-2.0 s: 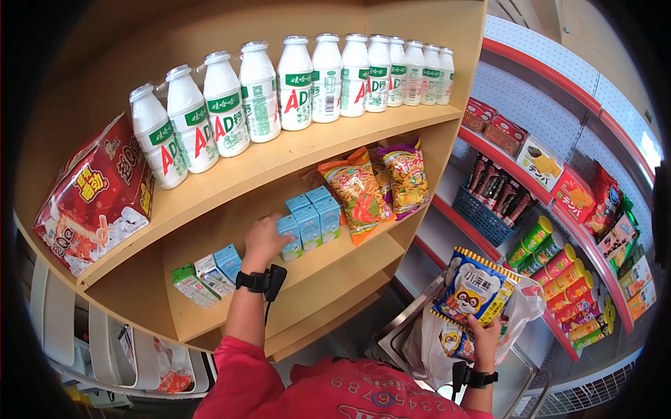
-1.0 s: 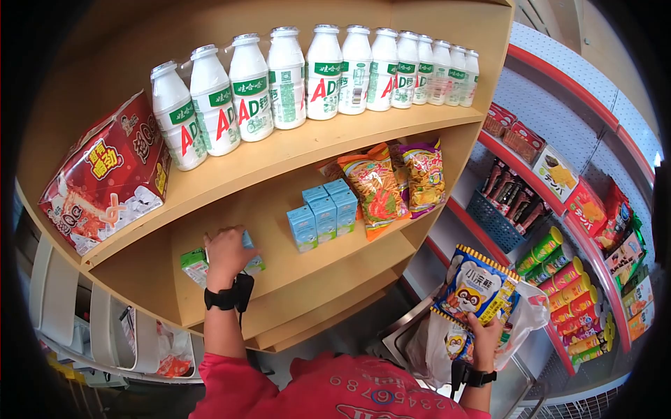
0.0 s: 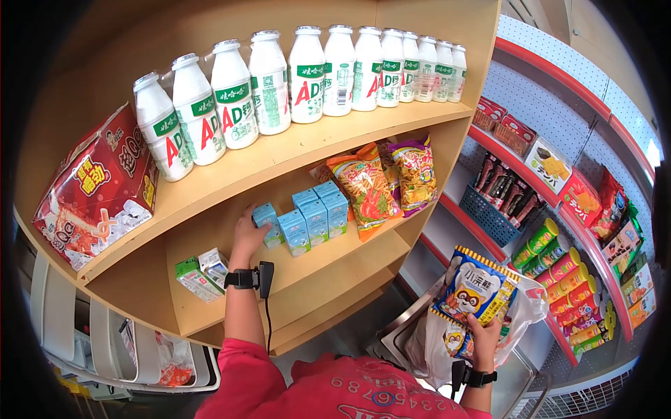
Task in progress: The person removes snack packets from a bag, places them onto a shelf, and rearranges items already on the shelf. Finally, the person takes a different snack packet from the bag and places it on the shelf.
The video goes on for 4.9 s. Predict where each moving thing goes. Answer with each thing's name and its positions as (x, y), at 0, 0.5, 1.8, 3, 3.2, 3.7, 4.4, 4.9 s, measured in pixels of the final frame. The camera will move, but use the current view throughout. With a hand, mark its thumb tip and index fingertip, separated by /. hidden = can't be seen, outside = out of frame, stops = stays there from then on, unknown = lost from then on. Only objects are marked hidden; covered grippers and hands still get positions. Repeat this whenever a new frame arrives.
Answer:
light blue drink carton: (268, 225) (272, 219) (284, 208) stops
white drink carton: (215, 268) (215, 268) (215, 268) (274, 242) stops
green and white drink carton: (197, 281) (197, 281) (197, 281) (197, 281) (197, 281) (197, 281) (230, 262) (233, 257)
blue raccoon snack packet: (476, 289) hidden (472, 285) (473, 286) (472, 285) (463, 282) stops
left hand: (270, 225)/(258, 203) (267, 208)/(260, 201) (265, 216)/(258, 208) (278, 241)/(268, 204) (282, 240)/(271, 204) (217, 259)/(199, 241) (237, 240)/(227, 239) (242, 256)/(225, 239)

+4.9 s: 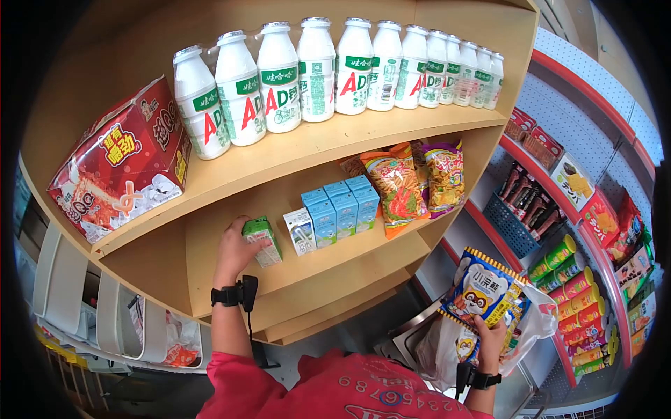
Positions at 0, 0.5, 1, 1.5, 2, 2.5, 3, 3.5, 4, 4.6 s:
green and white drink carton: (262, 242) (276, 238) stops
blue raccoon snack packet: hidden hidden hidden (406, 256) (373, 256) (215, 238) (235, 238) (242, 242) (234, 237) (234, 237)
blue raccoon snack packet: (482, 290) (483, 290) (480, 287) (441, 272) (432, 277) (440, 276) (434, 279) (440, 280) (445, 300) (265, 290)
left hand: (268, 243)/(251, 223) (280, 236)/(266, 219) (282, 238)/(266, 221) (373, 269)/(372, 254) (351, 272)/(353, 259) (206, 256)/(205, 245) (223, 245)/(220, 248) (244, 264)/(232, 247) (336, 296)/(335, 288) (275, 305)/(262, 290)
right hand: (477, 317)/(481, 311) (478, 317)/(483, 310) (475, 315)/(479, 307) (439, 296)/(439, 283) (431, 303)/(432, 288) (443, 302)/(445, 287) (437, 303)/(440, 288) (441, 304)/(443, 292) (441, 322)/(442, 306) (460, 328)/(455, 320)

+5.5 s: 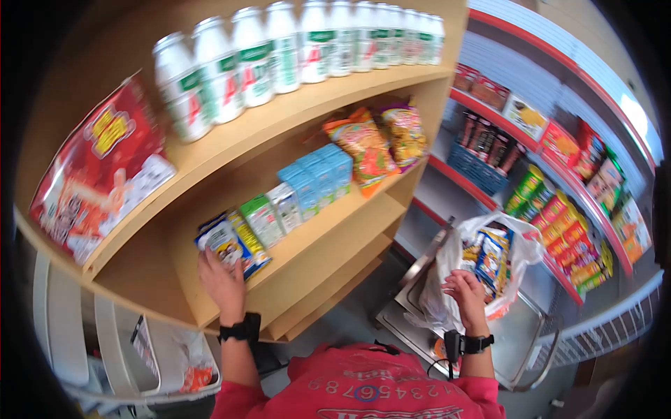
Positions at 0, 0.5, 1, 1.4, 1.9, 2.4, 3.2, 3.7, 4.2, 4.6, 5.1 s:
blue raccoon snack packet: (491, 257) (491, 257) (491, 257) (495, 259) (483, 259) (485, 251) (449, 252) (275, 257) (233, 257) (227, 249) (229, 245)
left hand: (239, 262)/(212, 250) (255, 261)/(245, 250) (407, 255)/(408, 252) (476, 262)/(475, 249) (483, 277)/(475, 264) (487, 266)/(481, 260) (448, 266)/(443, 252) (285, 279)/(272, 263) (237, 277)/(226, 269) (232, 269)/(221, 265) (231, 267)/(201, 256)
right hand: (459, 276)/(452, 272) (456, 293)/(451, 289) (495, 291)/(492, 287) (506, 276)/(505, 274) (492, 278)/(494, 276) (500, 276)/(499, 270) (464, 273)/(462, 261) (445, 255)/(440, 251) (427, 263)/(421, 259) (428, 273)/(423, 269) (427, 277)/(423, 273)

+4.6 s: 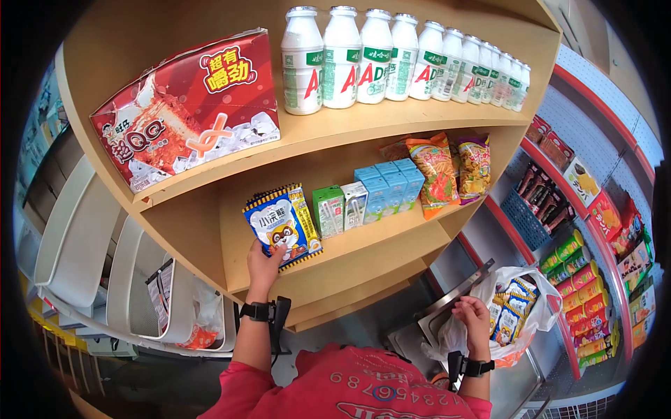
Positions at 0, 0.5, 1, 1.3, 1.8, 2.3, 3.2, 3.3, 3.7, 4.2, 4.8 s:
blue raccoon snack packet: hidden hidden hidden hidden hidden (525, 318) (512, 323) (513, 321) (540, 286) (455, 286) (290, 240)
left hand: (284, 247)/(273, 240) (282, 245)/(255, 225) (299, 256)/(281, 230) (303, 253)/(281, 227) (308, 257)/(284, 228) (357, 255)/(356, 241) (445, 272)/(445, 272) (445, 274)/(446, 274) (467, 288)/(467, 277) (426, 297)/(420, 279) (284, 259)/(273, 251)
right hand: (465, 303)/(462, 299) (463, 306)/(460, 302) (466, 303)/(463, 299) (472, 303)/(469, 298) (482, 299)/(478, 295) (497, 308)/(495, 304) (510, 333)/(520, 331) (513, 332)/(522, 328) (533, 301)/(537, 294) (475, 305)/(475, 299) unknown

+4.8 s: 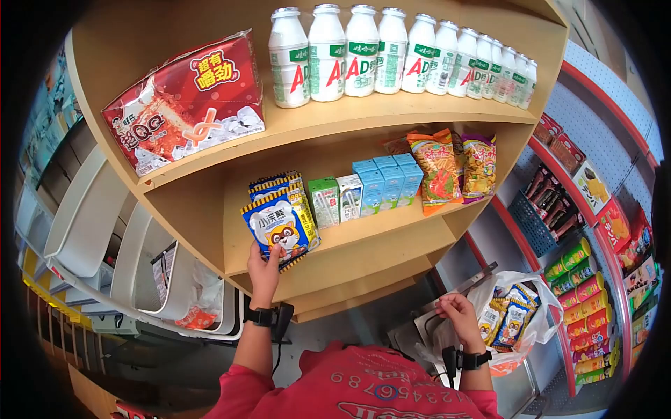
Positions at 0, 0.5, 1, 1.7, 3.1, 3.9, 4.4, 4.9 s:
blue raccoon snack packet: (281, 226) (281, 217) (277, 209) (281, 209) (286, 209) (288, 209) (284, 216) (284, 216)
left hand: (276, 245)/(268, 238) (276, 231)/(266, 227) (269, 223)/(254, 208) (290, 235)/(270, 220) (303, 235)/(299, 216) (308, 234)/(294, 215) (388, 245)/(388, 232) unknown

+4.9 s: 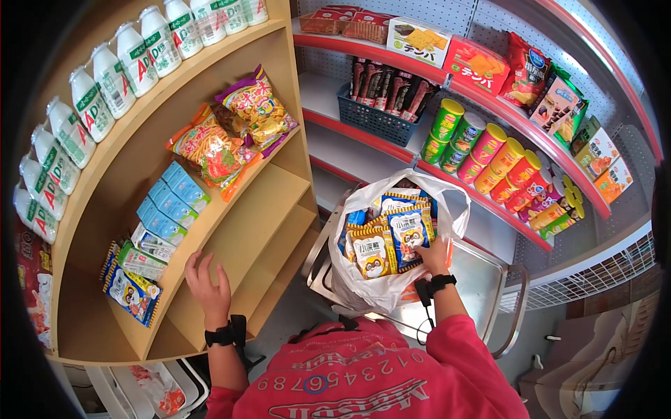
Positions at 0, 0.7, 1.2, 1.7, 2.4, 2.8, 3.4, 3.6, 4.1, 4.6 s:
blue raccoon snack packet: (411, 233) (410, 205) (279, 263) (254, 286) (130, 302) (131, 293) stops
right hand: (416, 248)/(431, 239) (416, 229)/(420, 220) (297, 277)/(294, 262) (256, 314)/(251, 294) (260, 302)/(259, 295) (264, 298)/(263, 293) (271, 295)/(270, 290) (274, 294)/(272, 288) (276, 293)/(275, 288) (280, 292)/(278, 286)

